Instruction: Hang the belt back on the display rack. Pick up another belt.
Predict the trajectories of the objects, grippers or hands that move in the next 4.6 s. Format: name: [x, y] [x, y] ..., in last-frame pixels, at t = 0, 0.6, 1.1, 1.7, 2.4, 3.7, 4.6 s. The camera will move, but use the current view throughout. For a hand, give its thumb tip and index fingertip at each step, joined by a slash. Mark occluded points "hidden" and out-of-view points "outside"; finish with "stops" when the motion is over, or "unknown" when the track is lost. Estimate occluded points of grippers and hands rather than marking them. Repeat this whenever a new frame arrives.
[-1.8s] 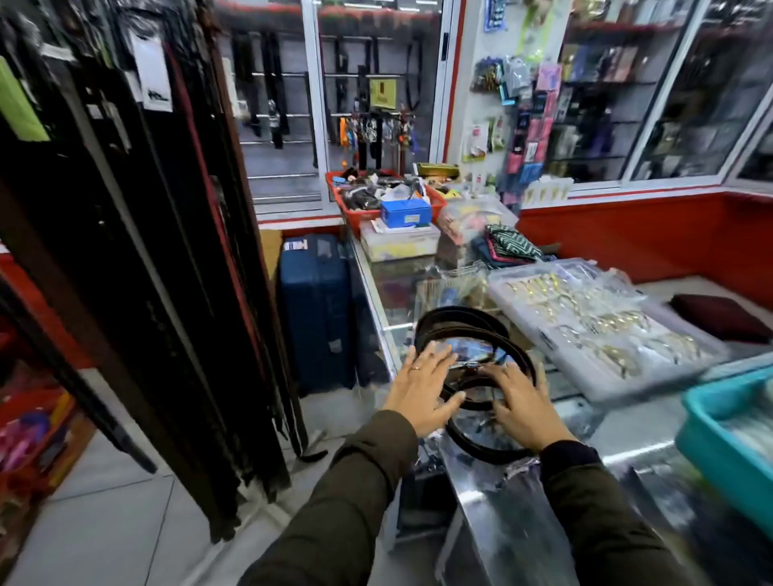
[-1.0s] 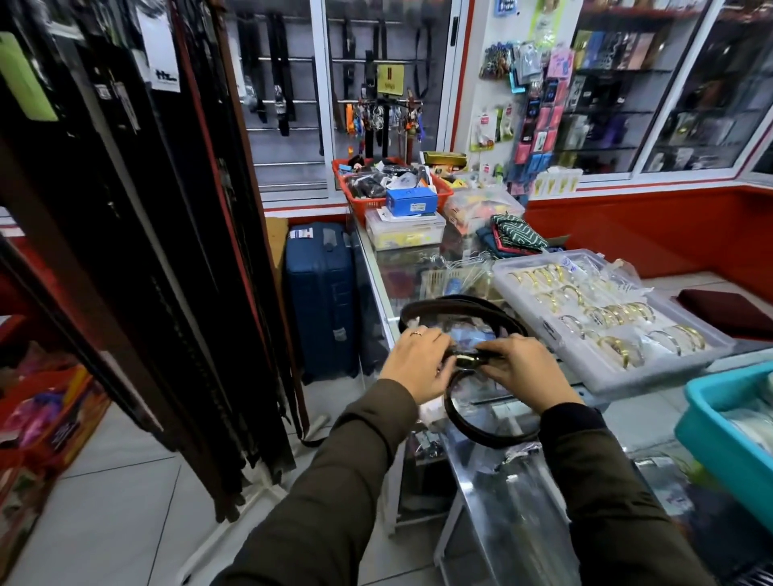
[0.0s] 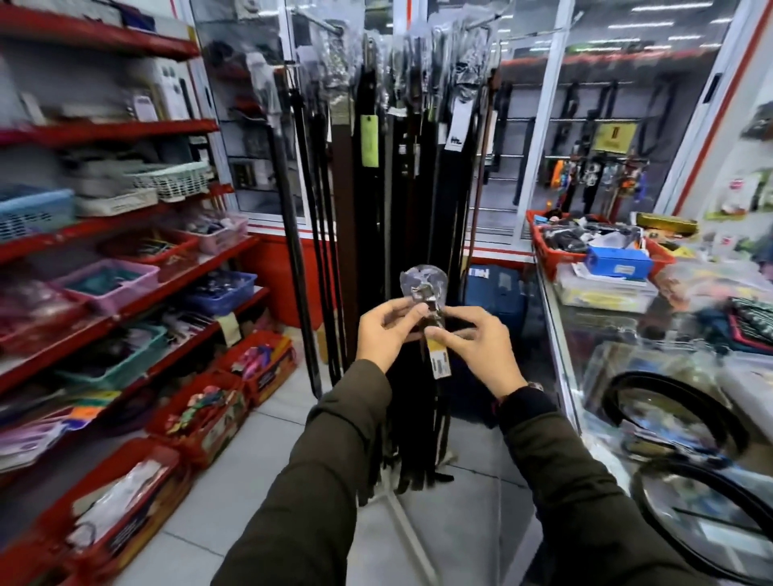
dark brown belt with yellow barcode tag: [428, 381] [355, 333] [302, 217] [287, 183] [309, 205] stops
dark brown belt with yellow and white tag: [707, 520] hidden hidden hidden hidden [728, 518] [537, 413]
left hand: [420, 310]/[416, 303] [348, 224]/[346, 215] [303, 84]/[305, 83] [293, 43]/[297, 55] [367, 176]/[359, 136] outside/[701, 536] [521, 393]/[513, 370]
right hand: [429, 332]/[437, 310] [361, 244]/[361, 234] [315, 109]/[320, 103] [312, 62]/[312, 62] [404, 176]/[414, 143] outside/[737, 564] [545, 449]/[544, 427]

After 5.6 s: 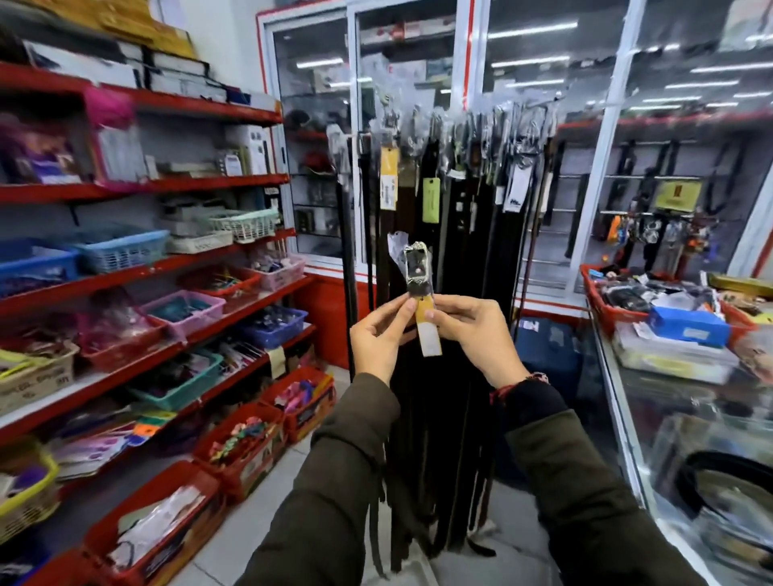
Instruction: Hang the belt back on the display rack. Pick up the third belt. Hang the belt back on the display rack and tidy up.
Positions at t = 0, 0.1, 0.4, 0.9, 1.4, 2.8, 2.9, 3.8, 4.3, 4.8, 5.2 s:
dark brown belt with yellow and white tag: [417, 393] [408, 370] [394, 314] [381, 266] [389, 274] hidden hidden [400, 251] stops
black belt with plastic-wrapped buckle: [731, 498] [731, 498] [731, 498] [731, 498] [731, 498] [731, 498] [771, 500] [669, 454] [600, 442] [560, 406] [559, 397]
left hand: [413, 307]/[414, 297] [403, 281]/[403, 271] [385, 208]/[384, 197] [373, 129]/[370, 127] [381, 169]/[378, 157] [711, 512]/[712, 465] [728, 530]/[726, 483] [639, 451]/[650, 415] [589, 390]/[582, 389] [548, 326]/[539, 320] [546, 286]/[541, 281]
right hand: [428, 314]/[424, 300] [419, 289]/[416, 274] [401, 217]/[400, 207] [390, 137]/[392, 130] [401, 170]/[399, 163] outside outside [666, 481]/[668, 482] [605, 406]/[603, 417] [564, 351]/[569, 352] [565, 312]/[574, 302]

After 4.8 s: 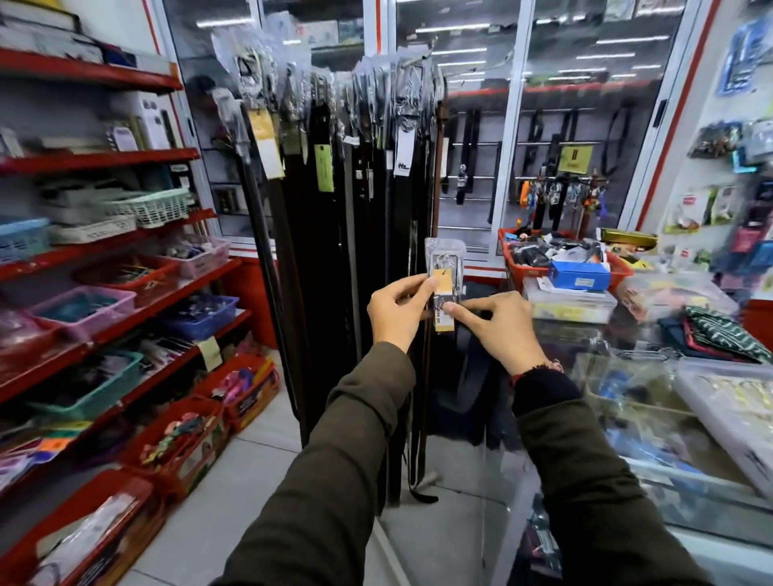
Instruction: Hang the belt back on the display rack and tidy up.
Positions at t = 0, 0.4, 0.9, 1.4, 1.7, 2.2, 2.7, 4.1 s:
black belt with plastic-wrapped buckle: [449, 356] [443, 348] [434, 280] [435, 218] [429, 224] [408, 218] stops
left hand: [432, 283]/[427, 278] [425, 245]/[423, 241] [429, 176]/[427, 166] [430, 75]/[425, 76] [421, 97]/[417, 98] [406, 122]/[405, 88] [403, 143]/[399, 99] [276, 153]/[263, 106]
right hand: [445, 305]/[455, 306] [440, 268]/[447, 257] [449, 181]/[452, 169] [449, 81]/[449, 79] [438, 100]/[438, 101] [445, 137]/[450, 105] [413, 150]/[425, 108] [282, 158]/[283, 115]

